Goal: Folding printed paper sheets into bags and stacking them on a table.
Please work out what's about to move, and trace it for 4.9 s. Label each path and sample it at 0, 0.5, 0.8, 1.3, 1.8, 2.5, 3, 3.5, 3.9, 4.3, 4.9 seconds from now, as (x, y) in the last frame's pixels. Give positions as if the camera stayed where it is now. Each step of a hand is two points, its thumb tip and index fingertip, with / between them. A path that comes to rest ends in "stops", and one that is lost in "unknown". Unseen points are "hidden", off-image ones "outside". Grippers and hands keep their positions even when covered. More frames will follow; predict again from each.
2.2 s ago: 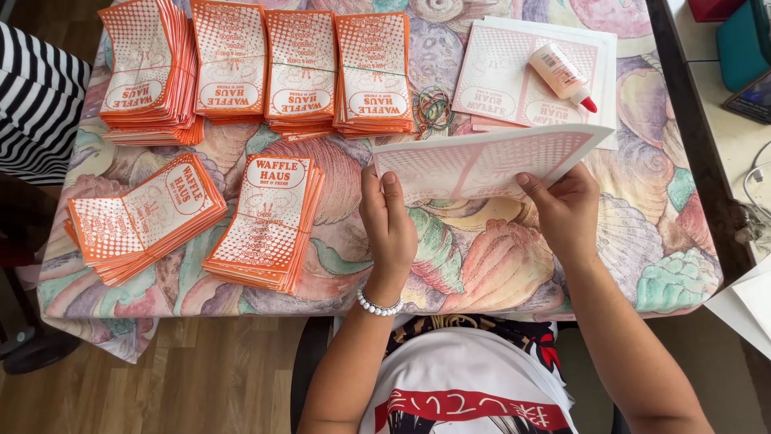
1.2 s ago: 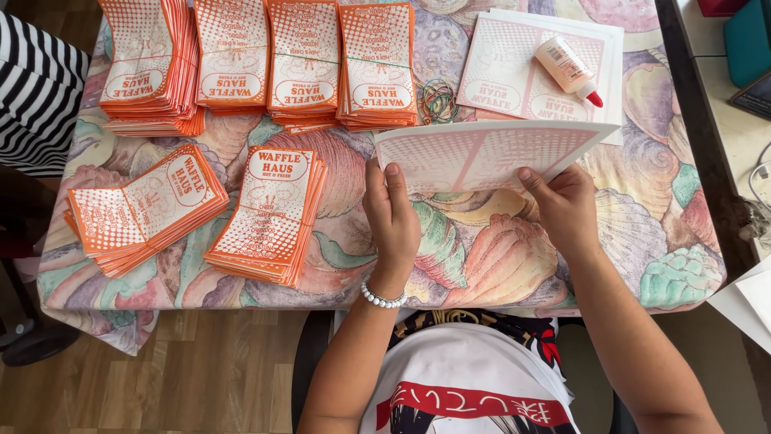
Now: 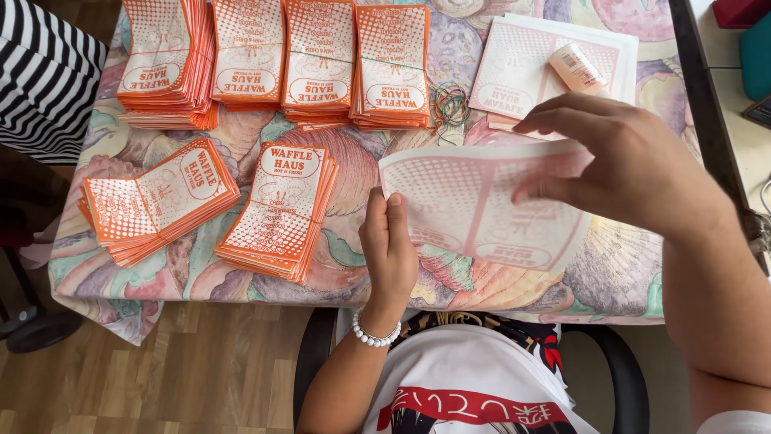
orange and white printed Waffle Haus paper sheet: (482, 203) (473, 169) (478, 169) (478, 174) (481, 172) (493, 194) (497, 197) (478, 200) (499, 259) (488, 237) (488, 236)
left hand: (392, 199)/(400, 218) (381, 182)/(397, 184) (393, 182)/(401, 179) (387, 187)/(397, 183) (387, 186)/(397, 192) (399, 187)/(410, 195) (400, 195)/(410, 204) (396, 202)/(403, 221) (409, 238)/(417, 249) (407, 179)/(411, 173) (406, 187)/(412, 184)
right hand: (520, 200)/(520, 140) (512, 177)/(539, 134) (517, 180)/(550, 135) (523, 184)/(561, 131) (522, 188)/(543, 171) (535, 210)/(560, 218) (551, 214)/(612, 145) (497, 163)/(492, 160) (503, 182)/(497, 184) (474, 171)/(472, 169) (471, 173)/(472, 170)

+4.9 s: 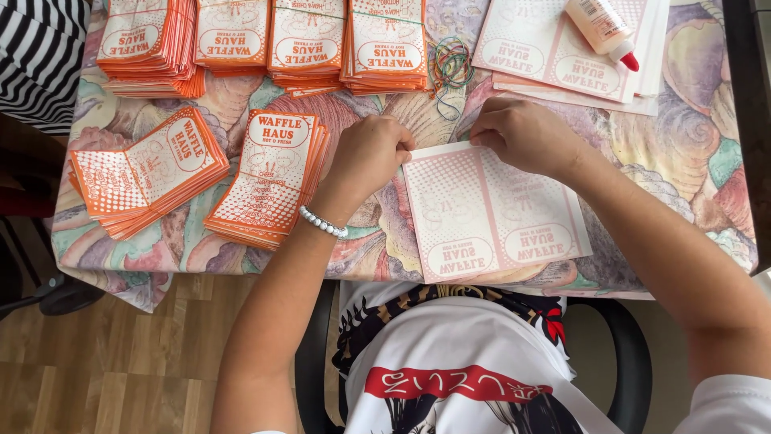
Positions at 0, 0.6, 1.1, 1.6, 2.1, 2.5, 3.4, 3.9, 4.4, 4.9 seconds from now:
left hand: (405, 155)/(411, 152) (406, 160)/(405, 161) (412, 161)/(420, 165) (413, 164)/(418, 169) (414, 166)/(414, 171) (412, 164)/(415, 170) (441, 184)/(449, 149) (443, 175)/(464, 149) (450, 174)/(475, 145) (468, 174)/(489, 143)
right hand: (476, 139)/(477, 135) (480, 145)/(483, 143) (488, 152)/(478, 154) (482, 157)/(457, 152) (482, 161)/(451, 161) (482, 158)/(450, 159) (478, 155)/(484, 158) (512, 153)/(516, 156) (544, 146)/(536, 146) (540, 147)/(552, 152)

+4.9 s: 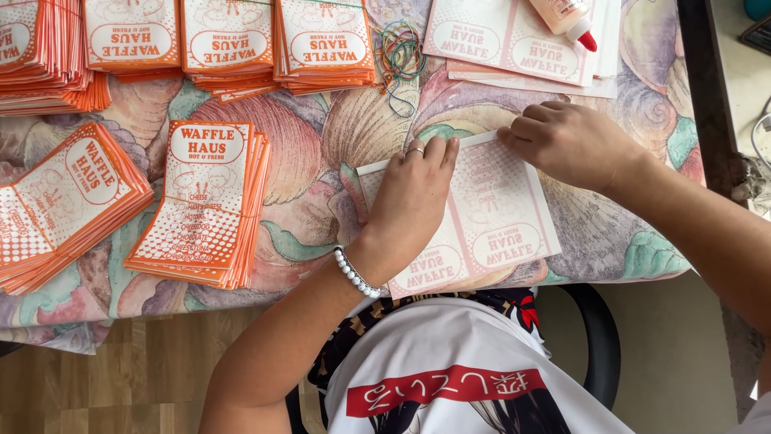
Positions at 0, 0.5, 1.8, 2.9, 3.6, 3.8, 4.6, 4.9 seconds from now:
orange and white printed Waffle Haus paper sheet: (459, 211) (459, 212) (460, 209) (463, 133) (439, 228) (423, 221) (433, 217) (433, 217)
left hand: (434, 174)/(453, 138) (437, 175)/(458, 141) (465, 127)/(465, 121) (367, 153)/(374, 185) (367, 204)/(379, 232) (337, 192)/(334, 162) (365, 192)/(355, 150) (364, 191)/(353, 152)
right hand: (507, 139)/(520, 143) (512, 143)/(504, 139) (544, 140)/(511, 129) (537, 84)/outside (366, 139)/(365, 131) (357, 139)/(356, 133) (360, 145)/(357, 143) (368, 154)/(361, 153)

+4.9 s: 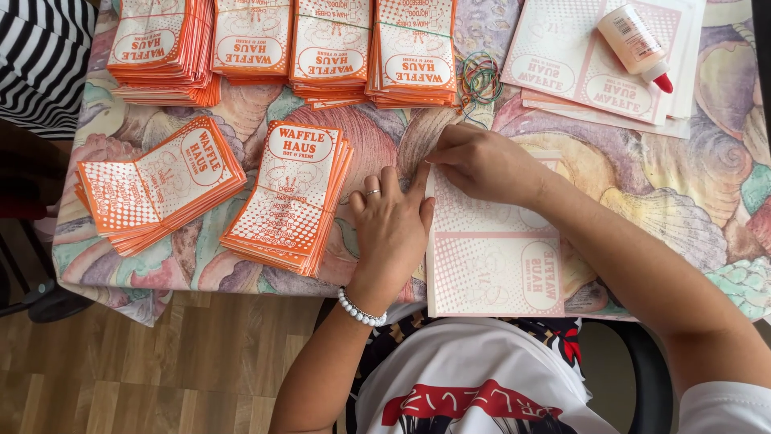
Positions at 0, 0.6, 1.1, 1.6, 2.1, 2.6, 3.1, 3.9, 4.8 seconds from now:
left hand: (432, 202)/(425, 166) (431, 202)/(422, 170) (431, 201)/(422, 169) (433, 199)/(431, 166) (436, 183)/(433, 167) (462, 189)/(478, 152) (470, 193)/(486, 159) (478, 197)/(496, 160) (482, 196)/(500, 160)
right hand: (439, 169)/(433, 167) (456, 167)/(464, 170) (457, 168)/(464, 176) (458, 165)/(451, 167) (497, 168)/(499, 169) (525, 162)/(521, 167) (526, 170)/(524, 171) (544, 171)/(545, 175) (583, 153)/(552, 143)

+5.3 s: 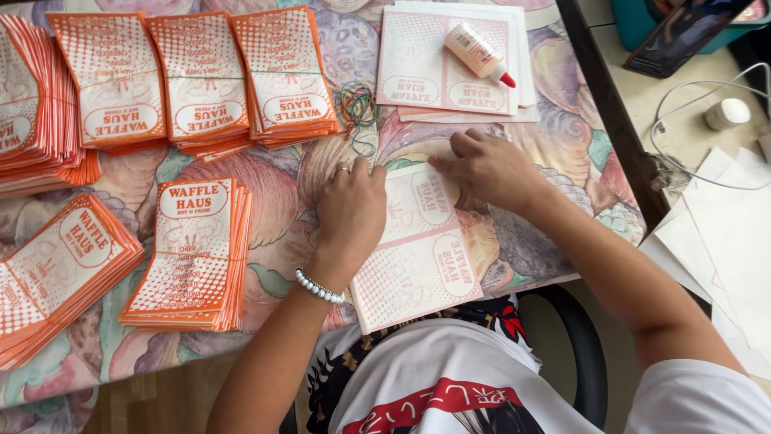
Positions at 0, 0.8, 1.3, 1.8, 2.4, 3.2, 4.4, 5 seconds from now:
orange and white printed Waffle Haus paper sheet: (406, 242) (392, 193) (408, 188) (427, 234) (394, 243) (380, 250) (373, 271) (383, 279)
left hand: (377, 188)/(376, 175) (311, 175)/(274, 143) (344, 224)/(345, 208) (327, 221)/(331, 214) (325, 225)/(322, 182) (355, 242)/(335, 224) (337, 254)/(335, 250) (330, 251)/(324, 247)
right hand: (453, 170)/(433, 167) (420, 176)/(426, 133) (422, 173)/(440, 157) (459, 219)/(447, 168) (395, 241)/(359, 171) (406, 229)/(408, 217) (419, 250)/(425, 237) (437, 225)/(434, 200)

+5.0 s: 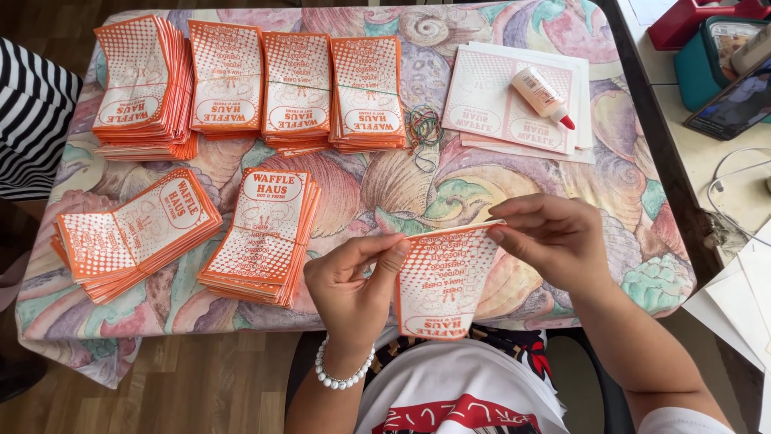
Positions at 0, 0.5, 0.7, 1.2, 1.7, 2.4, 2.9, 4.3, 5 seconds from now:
orange and white printed Waffle Haus paper sheet: (443, 277) (442, 239) (435, 234) (444, 218) (446, 216) (447, 215) (444, 214) (436, 210) (402, 222)
left hand: (404, 242)/(400, 238) (382, 212)/(384, 208) (374, 217)/(374, 211) (404, 243)/(414, 219) (401, 247)/(409, 222) (405, 248)/(408, 222) (406, 247)/(407, 224) (412, 255)/(404, 182) (389, 249)/(361, 232)
right hand: (496, 239)/(498, 215) (418, 224)/(430, 172) (401, 252)/(403, 239) (432, 248)/(431, 246) (439, 252)/(437, 248) (424, 232)/(414, 210) (468, 192)/(465, 177) (475, 211)/(486, 174) (435, 211)/(435, 203)

